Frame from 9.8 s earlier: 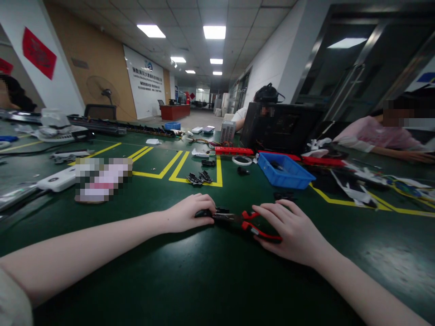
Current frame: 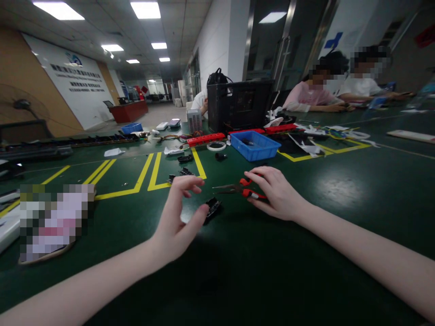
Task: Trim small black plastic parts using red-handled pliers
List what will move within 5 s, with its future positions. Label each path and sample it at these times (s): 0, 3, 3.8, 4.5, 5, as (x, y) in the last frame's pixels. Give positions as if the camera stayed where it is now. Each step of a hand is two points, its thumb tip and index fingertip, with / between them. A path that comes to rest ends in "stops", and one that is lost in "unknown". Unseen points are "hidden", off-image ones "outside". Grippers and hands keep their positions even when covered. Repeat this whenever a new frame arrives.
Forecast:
red-handled pliers: (244, 189) (239, 197) (243, 202) (246, 209) (247, 210)
right hand: (250, 197)/(242, 174) (249, 202)/(238, 181) (254, 206)/(243, 181) (255, 214)/(243, 192) (256, 215)/(247, 196)

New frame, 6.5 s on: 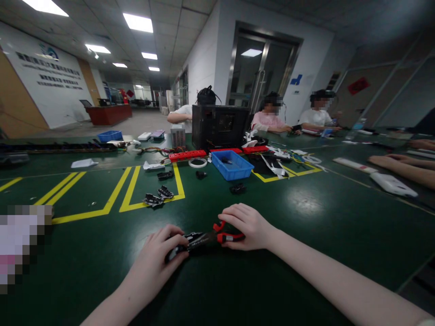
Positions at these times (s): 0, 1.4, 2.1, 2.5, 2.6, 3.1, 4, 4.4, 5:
small black plastic part: (184, 245) (186, 243) (186, 244) (187, 245) (187, 244) (189, 246) (191, 251) (191, 252) (190, 248)
left hand: (183, 250)/(189, 247) (184, 250)/(190, 246) (184, 248)/(191, 245) (184, 250)/(191, 246) (184, 250)/(191, 246) (184, 251)/(191, 247) (189, 257)/(196, 252) (191, 256)/(196, 253) (187, 254)/(196, 250)

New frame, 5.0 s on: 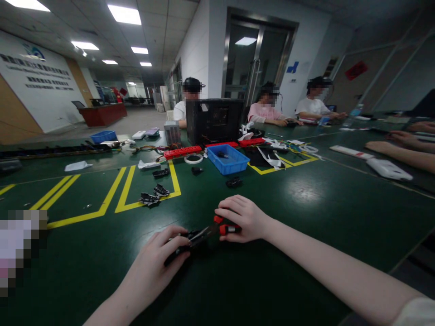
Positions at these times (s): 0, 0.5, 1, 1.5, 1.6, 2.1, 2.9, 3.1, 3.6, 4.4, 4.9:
right hand: (220, 239)/(215, 213) (219, 240)/(214, 216) (219, 240)/(214, 215) (219, 240)/(214, 215) (219, 240)/(214, 215) (219, 242)/(213, 216) (218, 245)/(216, 224) (220, 244)/(217, 223) (223, 227)/(215, 223) (220, 229)/(216, 225) (221, 247)/(214, 224)

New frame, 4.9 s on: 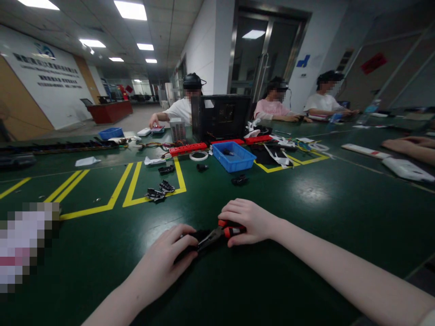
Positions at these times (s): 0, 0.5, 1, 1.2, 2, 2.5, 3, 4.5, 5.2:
red-handled pliers: (223, 230) (222, 227) (227, 207) (234, 196) (215, 199) (219, 206) (220, 201) (220, 200) (218, 195)
small black plastic part: (194, 244) (197, 242) (205, 231) (208, 221) (200, 217) (202, 219) (202, 219) (200, 215) (205, 204)
left hand: (191, 251)/(200, 248) (192, 250)/(199, 246) (202, 234)/(206, 235) (206, 225)/(208, 226) (204, 221)/(206, 221) (205, 220)/(207, 223) (203, 219)/(206, 223) (204, 217)/(204, 219) (217, 230)/(227, 222)
right hand: (227, 245)/(220, 221) (224, 241)/(217, 219) (226, 213)/(221, 204) (234, 197)/(229, 197) (217, 190)/(215, 196) (220, 199)/(218, 199) (223, 193)/(219, 197) (221, 191)/(218, 195) (220, 187)/(218, 192)

